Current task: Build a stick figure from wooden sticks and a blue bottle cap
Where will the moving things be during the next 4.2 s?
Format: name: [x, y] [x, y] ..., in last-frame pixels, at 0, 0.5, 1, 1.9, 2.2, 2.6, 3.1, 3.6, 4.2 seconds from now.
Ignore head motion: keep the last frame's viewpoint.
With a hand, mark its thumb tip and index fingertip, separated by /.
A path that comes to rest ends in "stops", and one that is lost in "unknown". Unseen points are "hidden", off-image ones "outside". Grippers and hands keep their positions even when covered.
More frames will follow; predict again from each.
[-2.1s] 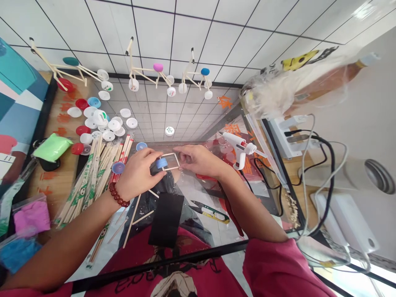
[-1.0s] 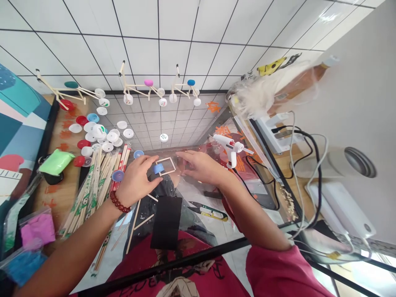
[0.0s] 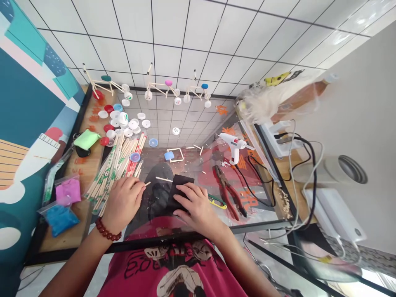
black rectangular sheet: [181, 190] [184, 187] [184, 186] [185, 186] [185, 186] [184, 186] [179, 193] [196, 178] [175, 186]
short wooden stick: [145, 185] [152, 169] [149, 173] [152, 178] [155, 183] [149, 179] [150, 176] [155, 176] [151, 179]
left hand: [144, 188]/[145, 189] [152, 170]/[154, 168] [151, 176]/[152, 171] [152, 176]/[155, 178] [156, 181]/[155, 180] [154, 174]/[153, 174] [150, 179]/[153, 172] [161, 186]/[166, 185] [164, 198]/[172, 200]
right hand: [176, 211]/[174, 198] [172, 209]/[169, 207] [173, 207]/[170, 206] [174, 204]/[172, 204] [175, 205]/[173, 205] [175, 206]/[171, 207] [190, 210]/[188, 206] [211, 190]/[209, 190] [180, 209]/[180, 197]

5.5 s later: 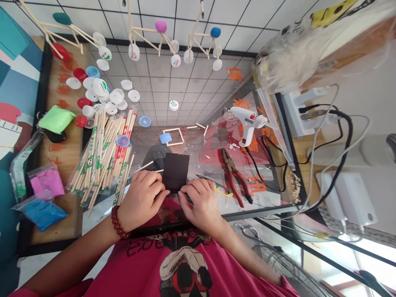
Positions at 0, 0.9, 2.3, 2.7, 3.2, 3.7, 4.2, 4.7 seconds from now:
black rectangular sheet: [175, 172] [176, 173] [166, 175] [164, 172] [168, 171] [163, 170] [174, 174] [176, 175]
left hand: [166, 190]/[163, 194] [164, 187]/[161, 186] [165, 192]/[160, 193] [164, 189]/[161, 191] [166, 190]/[165, 192] [169, 194]/[168, 187] [172, 201]/[170, 195] [166, 189]/[162, 201]
right hand: [182, 192]/[182, 193] [184, 191]/[181, 188] [180, 203]/[185, 175] [176, 196]/[172, 195] [177, 196]/[170, 195] [176, 193]/[176, 179] [174, 194]/[172, 191] [175, 195]/[174, 200]

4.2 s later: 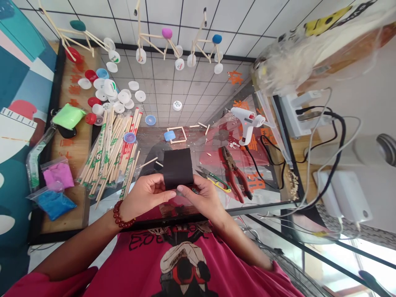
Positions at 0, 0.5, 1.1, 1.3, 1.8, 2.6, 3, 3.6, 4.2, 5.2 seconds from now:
black rectangular sheet: [178, 168] [180, 169] [183, 164] [184, 168] [183, 167] [172, 190] [171, 212] [174, 185] [178, 168] [178, 165]
left hand: [177, 193]/[174, 188] [171, 181]/[166, 194] [168, 178]/[167, 190] [172, 181]/[169, 190] [175, 184]/[172, 189] [171, 188]/[166, 198] [170, 189]/[163, 202] [172, 196]/[162, 219] [180, 181]/[177, 190] [178, 180]/[176, 187]
right hand: [178, 186]/[176, 184] [179, 187]/[177, 193] [179, 184]/[176, 186] [177, 184]/[175, 187] [174, 185]/[170, 189] [177, 189]/[181, 195] [184, 192]/[186, 197] [177, 193]/[185, 205] [199, 175]/[185, 190] [184, 180]/[185, 188]

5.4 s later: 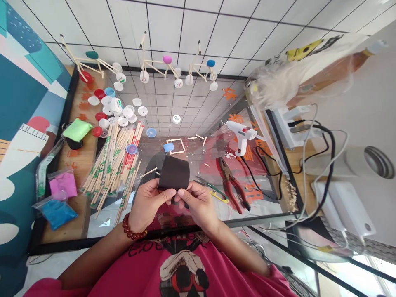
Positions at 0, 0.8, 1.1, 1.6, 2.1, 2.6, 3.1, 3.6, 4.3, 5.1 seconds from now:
black rectangular sheet: [174, 174] [169, 197] [167, 202] [170, 198] [170, 200] [170, 200] [169, 203] [174, 198] [170, 200] [171, 204]
left hand: [175, 190]/[171, 188] [169, 187]/[172, 184] [168, 184]/[171, 181] [163, 182]/[170, 183] [170, 186]/[171, 189] [167, 184]/[160, 199] [172, 186]/[172, 189] [167, 182]/[166, 183] [166, 185]/[169, 184] [171, 187]/[173, 188]
right hand: [178, 191]/[179, 198] [175, 182]/[176, 183] [175, 184]/[172, 182] [180, 184]/[173, 186] [174, 188]/[174, 183] [175, 182]/[176, 192] [174, 187]/[173, 195] [180, 181]/[181, 191] [178, 180]/[176, 185] [173, 184]/[174, 189]

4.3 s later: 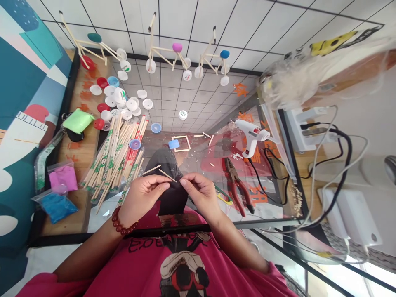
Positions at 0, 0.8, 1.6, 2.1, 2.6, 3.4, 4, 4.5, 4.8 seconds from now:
black rectangular sheet: [173, 199] [174, 203] [171, 206] [168, 199] [166, 198] [166, 211] [156, 204] stops
left hand: [170, 184]/[173, 183] [176, 187]/[178, 188] [170, 182]/[165, 188] [167, 181]/[168, 185] [164, 175]/[168, 184] [167, 190]/[167, 196] [153, 179]/[154, 174] [178, 152]/[182, 123] [178, 150]/[182, 125]
right hand: [183, 180]/[180, 185] [178, 183]/[178, 189] [180, 183]/[179, 189] [182, 181]/[182, 189] [177, 186]/[179, 192] [179, 196]/[185, 207] [210, 167]/[203, 166] [197, 151]/[187, 147] [197, 152]/[187, 149]

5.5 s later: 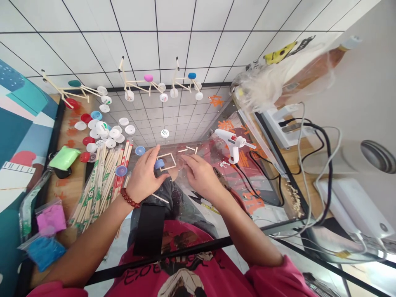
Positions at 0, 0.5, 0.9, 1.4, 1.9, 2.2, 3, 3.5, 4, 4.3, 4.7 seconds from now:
white hot glue gun: [232, 142] [231, 141] [237, 144] [200, 169] [197, 169] [197, 169] [200, 170] [197, 168] [196, 163] [198, 167] [191, 156]
right hand: [189, 167]/[181, 162] [221, 151]/[227, 147] [222, 151]/[223, 147] [192, 178]/[194, 175] [191, 177]/[188, 171] [191, 177]/[189, 172] [194, 178]/[195, 176] [192, 176]/[194, 176] [190, 171]/[192, 170] [193, 174]/[194, 175] [184, 163]/[185, 156]

